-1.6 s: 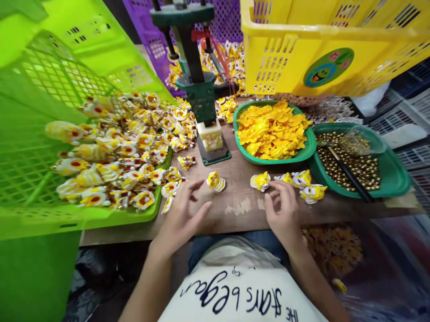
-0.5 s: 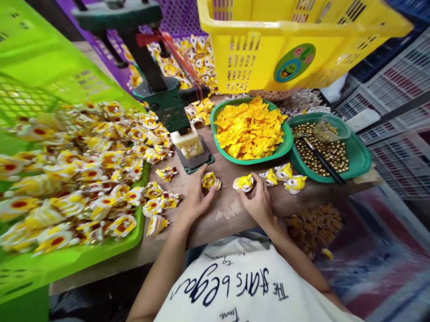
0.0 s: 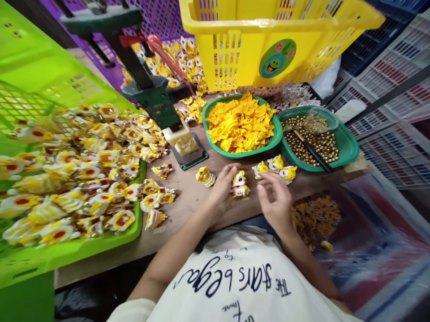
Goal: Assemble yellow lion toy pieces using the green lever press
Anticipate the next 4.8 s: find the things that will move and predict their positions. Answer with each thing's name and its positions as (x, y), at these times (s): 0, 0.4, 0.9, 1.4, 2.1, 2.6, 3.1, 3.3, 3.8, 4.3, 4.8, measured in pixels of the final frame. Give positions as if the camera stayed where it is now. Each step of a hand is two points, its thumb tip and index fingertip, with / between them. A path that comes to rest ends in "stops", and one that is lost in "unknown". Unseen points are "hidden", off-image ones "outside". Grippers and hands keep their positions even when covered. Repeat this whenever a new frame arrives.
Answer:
yellow and white striped lion toy: (206, 177) (206, 177) (206, 177) (206, 177) (206, 177) (206, 177) (206, 177) (203, 179) (197, 172) (206, 173) (213, 171)
bunch of yellow and white lion toys: (275, 169) (276, 168) (272, 169) (272, 176) (339, 240) hidden hidden hidden hidden hidden hidden
left hand: (238, 165)/(239, 165) (245, 167)/(242, 170) (263, 178)/(264, 162) (265, 176)/(254, 178) (336, 228)/(319, 226) unknown
right hand: (264, 188)/(263, 174) (281, 178)/(296, 169) (275, 173)/(280, 156) (278, 167)/(276, 159) (355, 232)/(343, 225) unknown

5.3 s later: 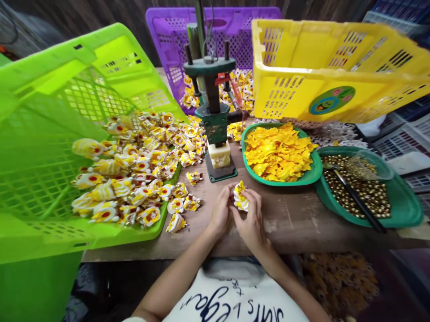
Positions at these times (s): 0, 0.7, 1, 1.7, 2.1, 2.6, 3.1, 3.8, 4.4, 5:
yellow and white striped lion toy: (240, 197) (235, 201) (236, 198) (235, 195) (236, 199) (242, 205) (246, 210) (256, 212) stops
yellow lion mane piece: hidden hidden hidden (278, 166) (264, 218) (263, 208) (248, 206) (258, 206) stops
left hand: (230, 187)/(238, 185) (193, 177)/(194, 170) (232, 186)/(234, 184) (230, 180)/(242, 181) (229, 185)/(243, 186) (241, 188)/(250, 193) (244, 192)/(251, 197) (255, 201)/(257, 194) (255, 200)/(258, 194) (250, 196)/(258, 195)
right hand: (235, 205)/(240, 191) (237, 209)/(235, 198) (240, 207)/(243, 192) (278, 162)/(282, 160) (267, 211)/(264, 214) (259, 214)/(264, 206) (251, 210)/(245, 195) (260, 212)/(258, 201) (261, 211)/(260, 201) (265, 213)/(260, 202)

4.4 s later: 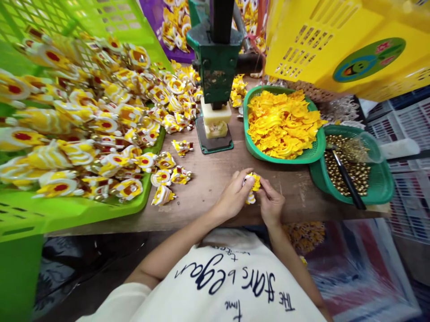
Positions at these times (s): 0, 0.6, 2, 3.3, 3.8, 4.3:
yellow and white striped lion toy: (251, 188) (252, 190) (218, 137) stops
yellow lion mane piece: (255, 182) (254, 184) (215, 130) hidden hidden hidden
press lever with red knob: (240, 27) (240, 27) hidden hidden hidden (261, 89)
right hand: (256, 187)/(256, 177) (260, 189)/(259, 179) (224, 142)/(224, 137) unknown

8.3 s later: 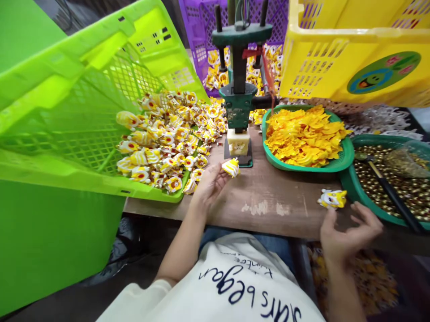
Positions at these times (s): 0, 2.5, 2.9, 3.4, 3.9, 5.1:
yellow and white lion toy body: (231, 166) (275, 198) (317, 185) (271, 177) (258, 181) (251, 175)
white and yellow lion face piece: hidden hidden (288, 143) (254, 167) (249, 162) (247, 166)
left hand: (220, 162)/(230, 161) (311, 103)/(296, 103) (291, 166)/(292, 161) (262, 166)/(263, 162) (247, 159)/(253, 156) (244, 162)/(250, 161)
right hand: (321, 207)/(344, 206) (284, 193)/(276, 194) (335, 187)/(311, 177) (281, 173)/(268, 170) (248, 185)/(259, 168) (278, 158)/(280, 148)

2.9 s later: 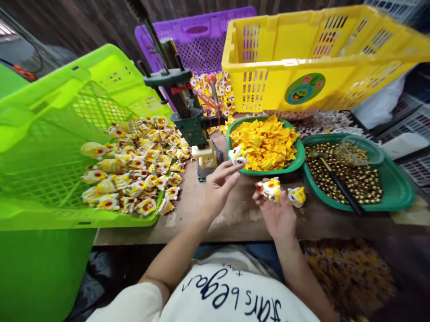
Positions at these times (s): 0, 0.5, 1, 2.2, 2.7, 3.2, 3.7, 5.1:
yellow and white lion toy body: (269, 189) (229, 187) (220, 192) (217, 187) (218, 190) (221, 192) (228, 203) (233, 205)
white and yellow lion face piece: (236, 156) (215, 180) (210, 176) (213, 179) (218, 183) (222, 185) hidden hidden
yellow lion mane piece: hidden hidden hidden (243, 164) (265, 171) (245, 203) (230, 194) (235, 198)
left hand: (241, 176)/(244, 171) (219, 179)/(225, 174) (206, 174)/(216, 170) (209, 176)/(216, 174) (212, 177)/(220, 176) (216, 180)/(227, 181) (225, 188)/(233, 186) (222, 194)/(236, 182)
right hand: (281, 188)/(266, 182) (234, 182)/(228, 181) (211, 198)/(219, 180) (239, 168)/(240, 159) (262, 177)/(262, 173) (246, 208)/(248, 200) (232, 200)/(227, 187) (240, 205)/(235, 192)

